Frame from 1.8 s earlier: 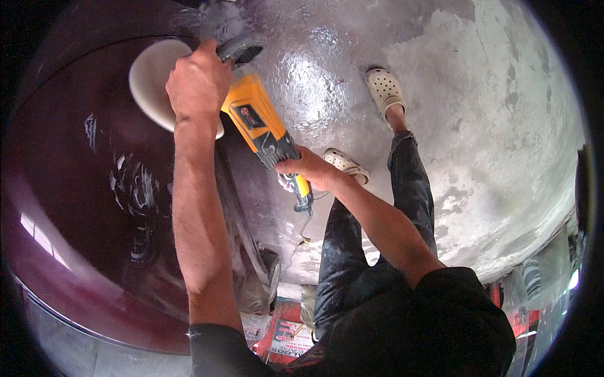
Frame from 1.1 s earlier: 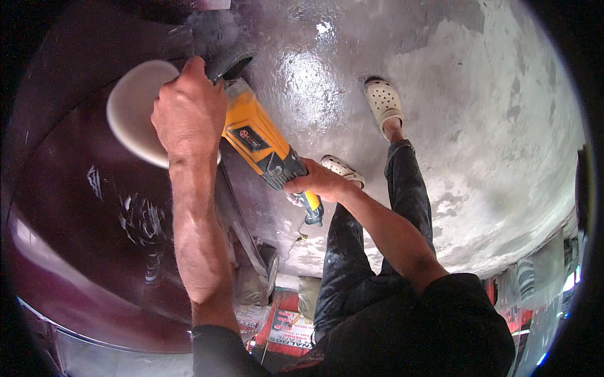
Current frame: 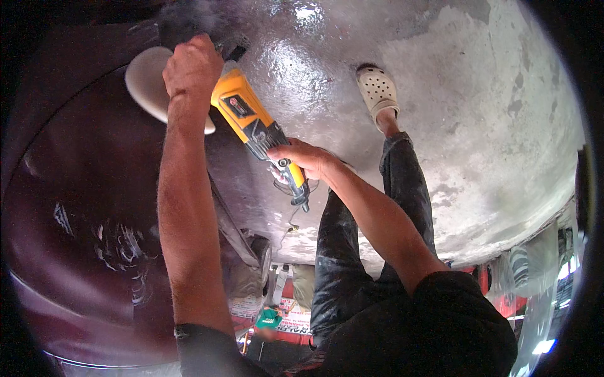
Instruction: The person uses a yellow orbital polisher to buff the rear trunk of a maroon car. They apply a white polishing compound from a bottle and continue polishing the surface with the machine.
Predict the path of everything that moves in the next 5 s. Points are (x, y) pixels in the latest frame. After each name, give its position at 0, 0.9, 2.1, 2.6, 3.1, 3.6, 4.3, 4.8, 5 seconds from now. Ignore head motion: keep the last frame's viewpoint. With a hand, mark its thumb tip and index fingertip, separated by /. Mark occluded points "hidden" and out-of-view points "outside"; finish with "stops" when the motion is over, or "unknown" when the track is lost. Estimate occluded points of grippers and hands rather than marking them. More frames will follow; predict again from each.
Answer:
yellow polisher with white buffing pad: (232, 98) (238, 109) (248, 138) (249, 170) (223, 119) (190, 147) (109, 245) (150, 227) (119, 236)
left hand: (206, 51)/(201, 54) (230, 59)/(219, 58) (233, 88)/(223, 90) (234, 133)/(222, 127) (195, 72)/(183, 67) (132, 121)/(109, 108) (68, 313)/(55, 326) (98, 282)/(83, 291) (78, 309)/(64, 320)
right hand: (268, 157)/(270, 159) (265, 162)/(264, 171) (279, 188)/(279, 193) (284, 218)/(286, 218) (272, 184)/(275, 180) (274, 215)/(268, 186) (251, 277)/(235, 216) (267, 268)/(259, 211) (261, 265)/(253, 206)

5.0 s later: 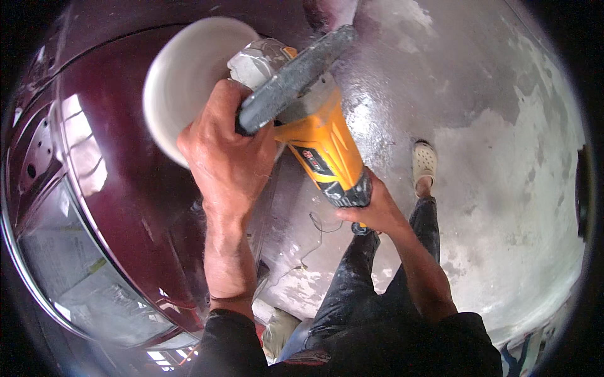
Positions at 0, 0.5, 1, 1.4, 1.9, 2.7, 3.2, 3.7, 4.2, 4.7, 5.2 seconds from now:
yellow polisher with white buffing pad: (300, 123) (255, 187) (258, 177) (229, 250) (219, 123) (231, 302) (235, 222) (233, 137) (227, 295) (238, 295) (251, 254)
left hand: (255, 118)/(244, 106) (202, 225)/(181, 226) (201, 224)/(184, 233) (196, 311)/(185, 308) (125, 191)/(120, 213) (230, 352)/(210, 335) (180, 277)/(175, 283) (141, 206)/(133, 222) (211, 342)/(199, 334) (215, 324)/(211, 328) (207, 285)/(191, 296)
right hand: (338, 214)/(347, 177) (319, 260)/(326, 207) (318, 254)/(331, 204) (309, 280)/(313, 228) (332, 216)/(344, 150) (290, 309)/(284, 274) (319, 267)/(332, 216) (337, 223)/(352, 169) (294, 304)/(291, 268) (290, 312)/(291, 281) (309, 299)/(322, 262)

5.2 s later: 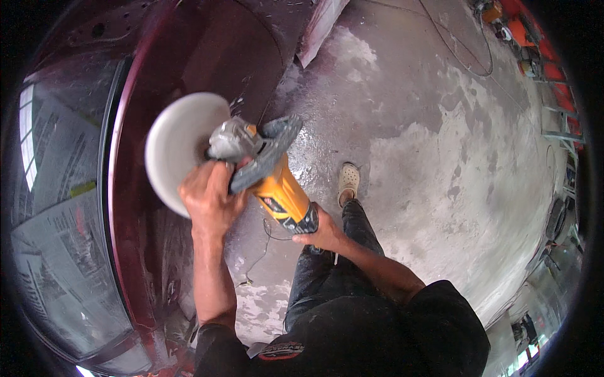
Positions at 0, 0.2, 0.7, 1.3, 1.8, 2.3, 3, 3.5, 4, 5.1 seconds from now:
yellow polisher with white buffing pad: (262, 172) (278, 121) (273, 162) (281, 145) (295, 111) (249, 214) (259, 172) (295, 96) (269, 193) (277, 174)
left hand: (243, 170)/(228, 178) (258, 116)/(253, 107) (260, 158)/(257, 147) (269, 127)/(270, 115) (288, 87)/(287, 75) (235, 220)/(230, 218) (242, 165)/(245, 155) (293, 64)/(296, 48) (267, 172)/(271, 162) (278, 149)/(282, 142)
right hand: (295, 239)/(301, 206) (298, 205)/(306, 177) (290, 230)/(292, 209) (293, 213)/(292, 197) (300, 179)/(301, 165) (271, 264)/(275, 240) (272, 234)/(273, 210) (289, 155)/(288, 148) (269, 233)/(267, 232) (275, 210)/(272, 216)

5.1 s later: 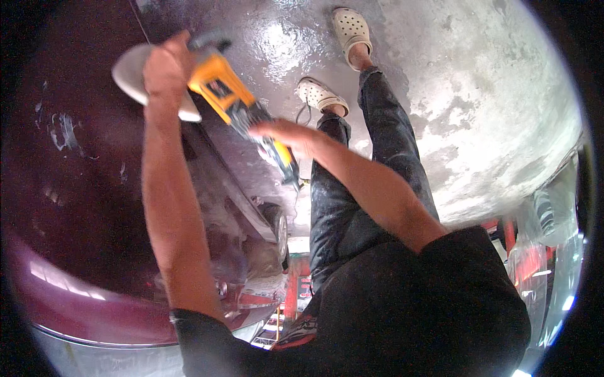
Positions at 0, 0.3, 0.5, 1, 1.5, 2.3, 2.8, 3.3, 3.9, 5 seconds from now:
yellow polisher with white buffing pad: (213, 81) (254, 159) (245, 133) outside (226, 94) (194, 10) (216, 78) (266, 178) (211, 114) (182, 142)
left hand: (191, 48)/(188, 36) (235, 130)/(233, 121) (224, 102)/(223, 95) outside (212, 67)/(207, 61) outside (201, 41)/(195, 31) (256, 159)/(248, 155) (186, 103)/(175, 90) (155, 149)/(147, 138)
right hand: (247, 133)/(252, 141) (282, 194)/(285, 202) (275, 170)/(279, 179) (218, 37)/(223, 49) (256, 135)/(260, 147) (218, 48)/(219, 62) (241, 129)/(247, 140) (287, 204)/(291, 212) (253, 167)/(256, 163) (239, 192)/(239, 178)

